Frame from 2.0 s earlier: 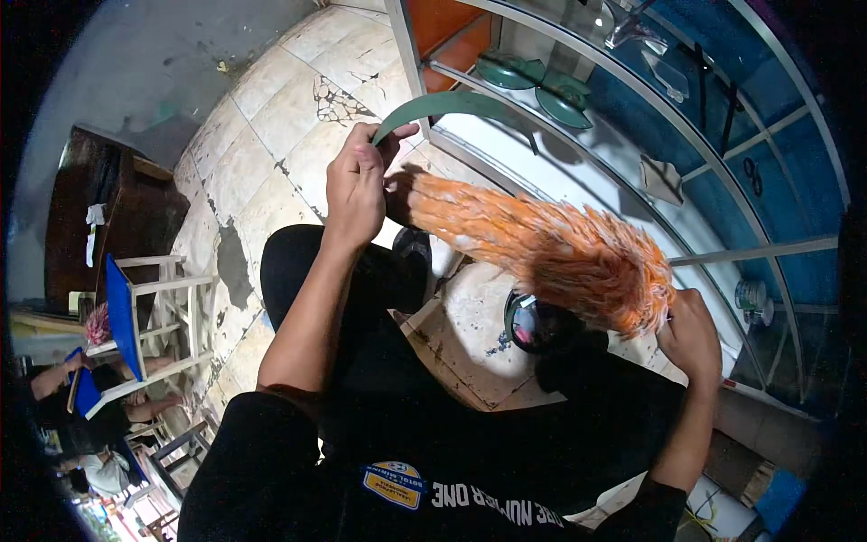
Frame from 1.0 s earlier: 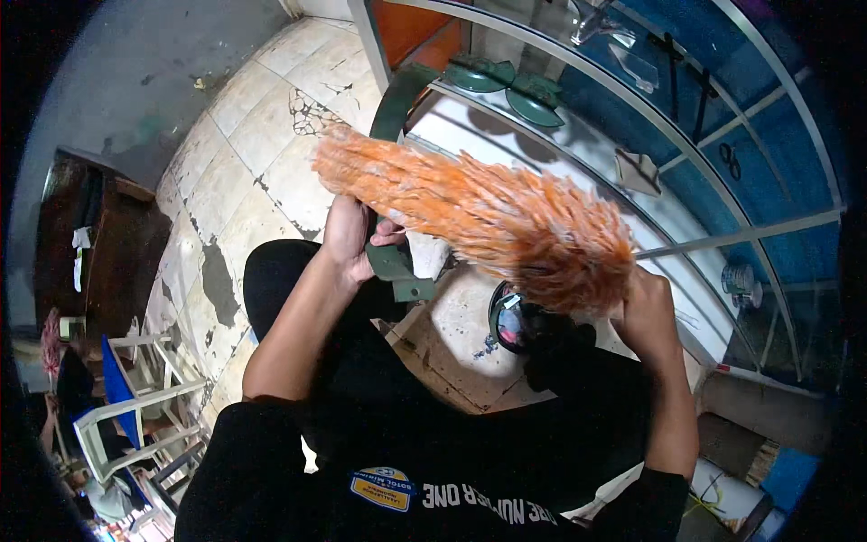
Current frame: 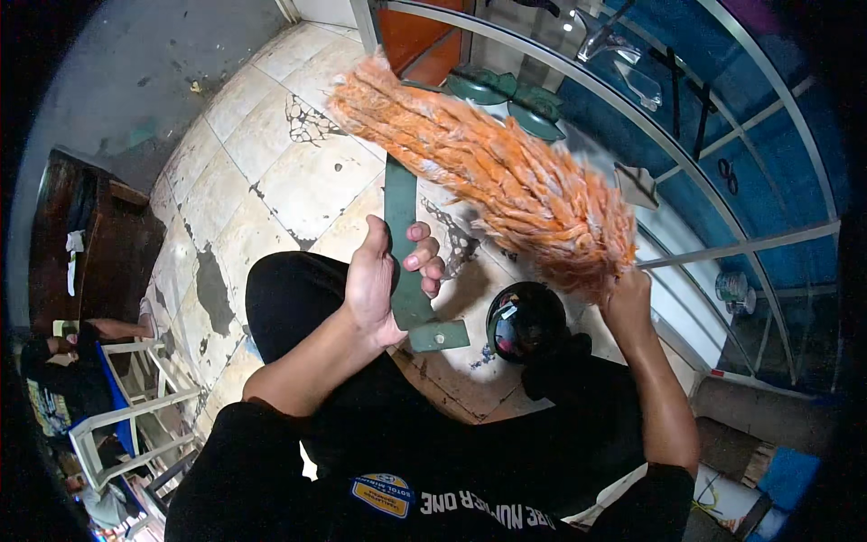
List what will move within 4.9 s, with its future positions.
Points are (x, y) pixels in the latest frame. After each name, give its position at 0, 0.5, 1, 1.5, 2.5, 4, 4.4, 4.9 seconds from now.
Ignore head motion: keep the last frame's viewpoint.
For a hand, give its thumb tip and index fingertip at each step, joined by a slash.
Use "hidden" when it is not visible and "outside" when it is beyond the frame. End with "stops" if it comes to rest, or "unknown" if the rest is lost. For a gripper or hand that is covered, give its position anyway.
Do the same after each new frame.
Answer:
orange and white fluffy duster: (504, 183) (514, 192) (518, 216) (528, 284) (509, 227) (542, 325) (550, 333) (553, 331)
curved green metal bracket: (400, 196) (377, 198) (351, 187) (338, 163) (379, 138) (611, 268) (691, 208) (666, 174)
left hand: (371, 209)/(412, 236) (348, 184)/(410, 195) (318, 182)/(377, 164) (294, 186)/(356, 158) (342, 184)/(380, 198) (510, 237)/(522, 230) (612, 165)/(624, 168) (607, 161)/(621, 146)
right hand: (589, 272)/(598, 248) (612, 288)/(614, 269) (621, 303)/(620, 281) (643, 331)/(644, 315) (621, 300)/(620, 282) (581, 339)/(586, 333) (580, 339)/(577, 333) (578, 339)/(577, 333)

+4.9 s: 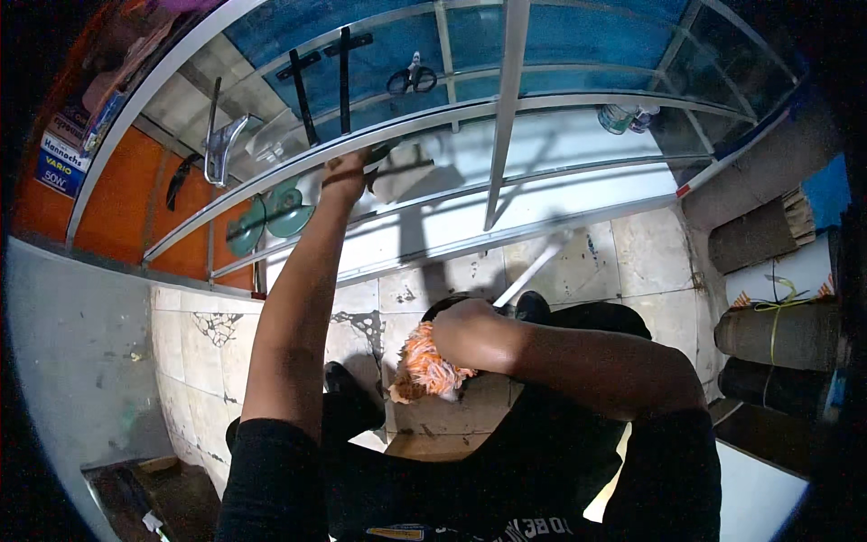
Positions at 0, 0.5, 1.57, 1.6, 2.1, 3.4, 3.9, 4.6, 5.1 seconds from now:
orange and white fluffy duster: (431, 362) (462, 271) (426, 275) (417, 272) (339, 291) (323, 334) (382, 358) (374, 370) (350, 351)
curved green metal bracket: (379, 152) hidden hidden hidden hidden (332, 177) stops
curved green metal bracket: hidden hidden (391, 328) (378, 327) (244, 400) (231, 415) (205, 401) (236, 411) (242, 396)
left hand: (371, 176)/(370, 150) (364, 303)/(365, 303) (376, 369)/(382, 362) (364, 374)/(373, 363) (257, 421)/(260, 400) (202, 427)/(226, 385) (199, 426)/(211, 393) (211, 406)/(234, 396) (226, 402)/(253, 390)
right hand: (459, 347)/(458, 342) (493, 264)/(500, 263) (465, 274)/(480, 264) (462, 273)/(479, 261) (428, 292)/(426, 278) (421, 325)/(414, 308) (458, 327)/(458, 309) (457, 330)/(443, 313) (432, 322)/(422, 302)

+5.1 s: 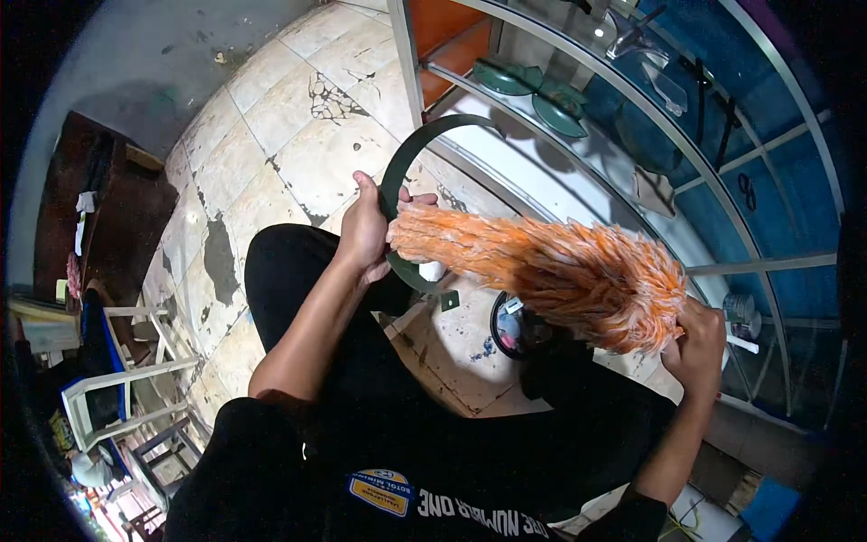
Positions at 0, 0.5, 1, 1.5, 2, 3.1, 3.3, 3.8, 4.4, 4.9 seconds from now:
orange and white fluffy duster: (562, 271) (585, 256) (582, 206) (562, 198) (562, 221) (524, 194) (557, 189) (534, 226) (526, 196) (534, 188)
curved green metal bracket: (390, 187) (399, 188) (423, 201) (427, 190) (415, 201) (467, 243) (482, 231) (507, 324) (535, 290) (531, 287)
left hand: (361, 173)/(412, 195) (373, 181)/(422, 198) (392, 195)/(434, 223) (398, 194)/(442, 210) (390, 178)/(424, 205) (451, 260)/(442, 243) (428, 274)/(422, 243) (450, 321)/(464, 289) (503, 273)/(490, 263) (528, 271)/(536, 276)
right hand: (666, 327)/(670, 309) (686, 329)/(697, 304) (673, 289)/(676, 274) (648, 286)/(653, 271) (649, 317)/(655, 295) (594, 314)/(597, 298) (617, 287)/(609, 285) (592, 296)/(579, 305) (555, 322)/(555, 300) (553, 309)/(552, 293)

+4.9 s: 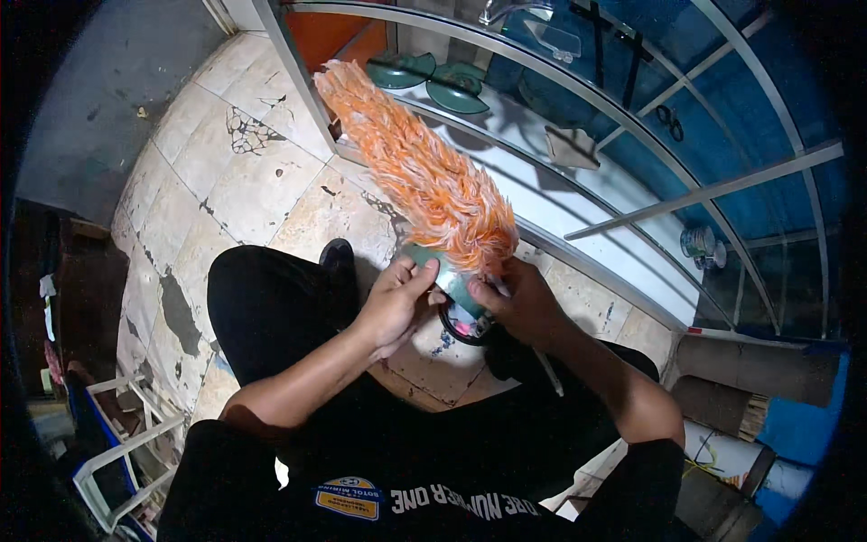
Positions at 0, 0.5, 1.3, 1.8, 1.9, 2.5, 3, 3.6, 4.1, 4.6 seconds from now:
orange and white fluffy duster: (427, 176) (442, 155) (443, 169) (463, 164) (470, 150) (442, 190) (392, 232) (502, 137) (498, 160) (484, 170)
curved green metal bracket: (444, 275) (370, 213) (426, 293) (447, 310) (441, 307) (423, 298) (397, 320) (446, 333) (470, 300) (384, 328)
left hand: (436, 259)/(448, 263) (387, 262)/(398, 233) (402, 354)/(379, 332) (358, 382)/(367, 357) (398, 362)/(381, 355) (430, 301)/(436, 319) (409, 318)/(416, 299) (424, 354)/(403, 351) (446, 332)/(438, 291) (406, 279)/(410, 268)
right hand: (472, 291)/(471, 275) (539, 275)/(531, 270) (533, 274)/(520, 260) (551, 261)/(541, 269) (549, 265)/(548, 279) (505, 290)/(506, 235) (497, 300)/(505, 285) (542, 266)/(540, 221) (511, 277)/(519, 226) (521, 272)/(511, 264)

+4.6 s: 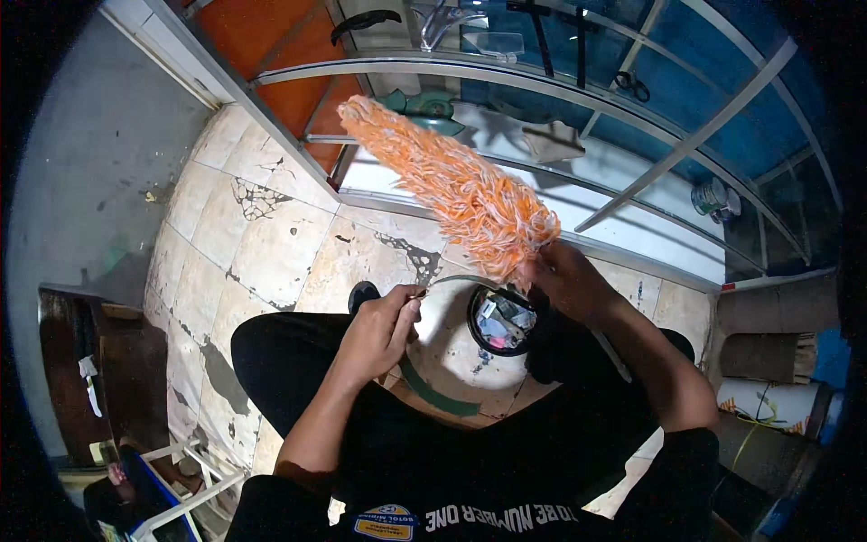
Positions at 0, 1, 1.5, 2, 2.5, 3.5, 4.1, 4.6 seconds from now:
orange and white fluffy duster: (463, 190) (380, 210) (303, 274) (316, 341) (422, 377) (394, 335) (397, 287) (450, 322)
curved green metal bracket: (405, 355) (359, 293) (378, 346) (294, 274) (451, 281) (425, 228) (470, 226) (513, 225)
left hand: (416, 306)/(419, 296) (319, 270)/(347, 259) (303, 286)/(337, 265) (264, 285)/(302, 260) (438, 263)/(462, 268) (403, 282)/(401, 269) (412, 309)/(412, 281) (482, 253)/(481, 224)
right hand: (521, 276)/(512, 271) (491, 280)/(481, 264) (415, 303)/(407, 287) (433, 352)/(417, 346) (531, 360)/(536, 342) (517, 334)/(518, 315) (509, 318)/(506, 296) (568, 356)/(570, 334)

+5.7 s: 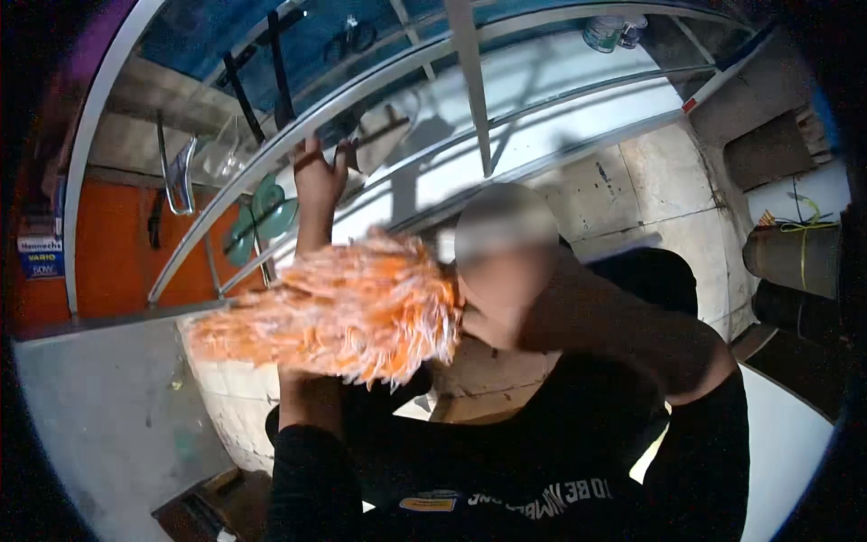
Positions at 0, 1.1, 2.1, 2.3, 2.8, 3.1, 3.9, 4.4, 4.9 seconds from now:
orange and white fluffy duster: (352, 312) (401, 281) (246, 352) (244, 322) (282, 371) (273, 359) (250, 349) (255, 317) (233, 248)
gray-brown metal piece with a hole: hidden hidden (327, 392) (307, 397) (290, 297) (297, 326) (323, 407) (310, 395) (301, 362)
left hand: (348, 143)/(318, 131) (513, 287)/(505, 280) (302, 371)/(328, 368) (263, 398)/(283, 361) (309, 383)/(328, 349) (285, 400)/(318, 361) (290, 394)/(334, 378) (280, 400)/(332, 389) (302, 393)/(329, 399)
right hand: (462, 311)/(468, 294) (485, 271)/(488, 253) (361, 357)/(342, 341) (379, 366)/(370, 353) (373, 376)/(348, 355) (358, 373)/(333, 355) (338, 385)/(321, 365) (358, 357)/(339, 349) (352, 299)/(334, 271)

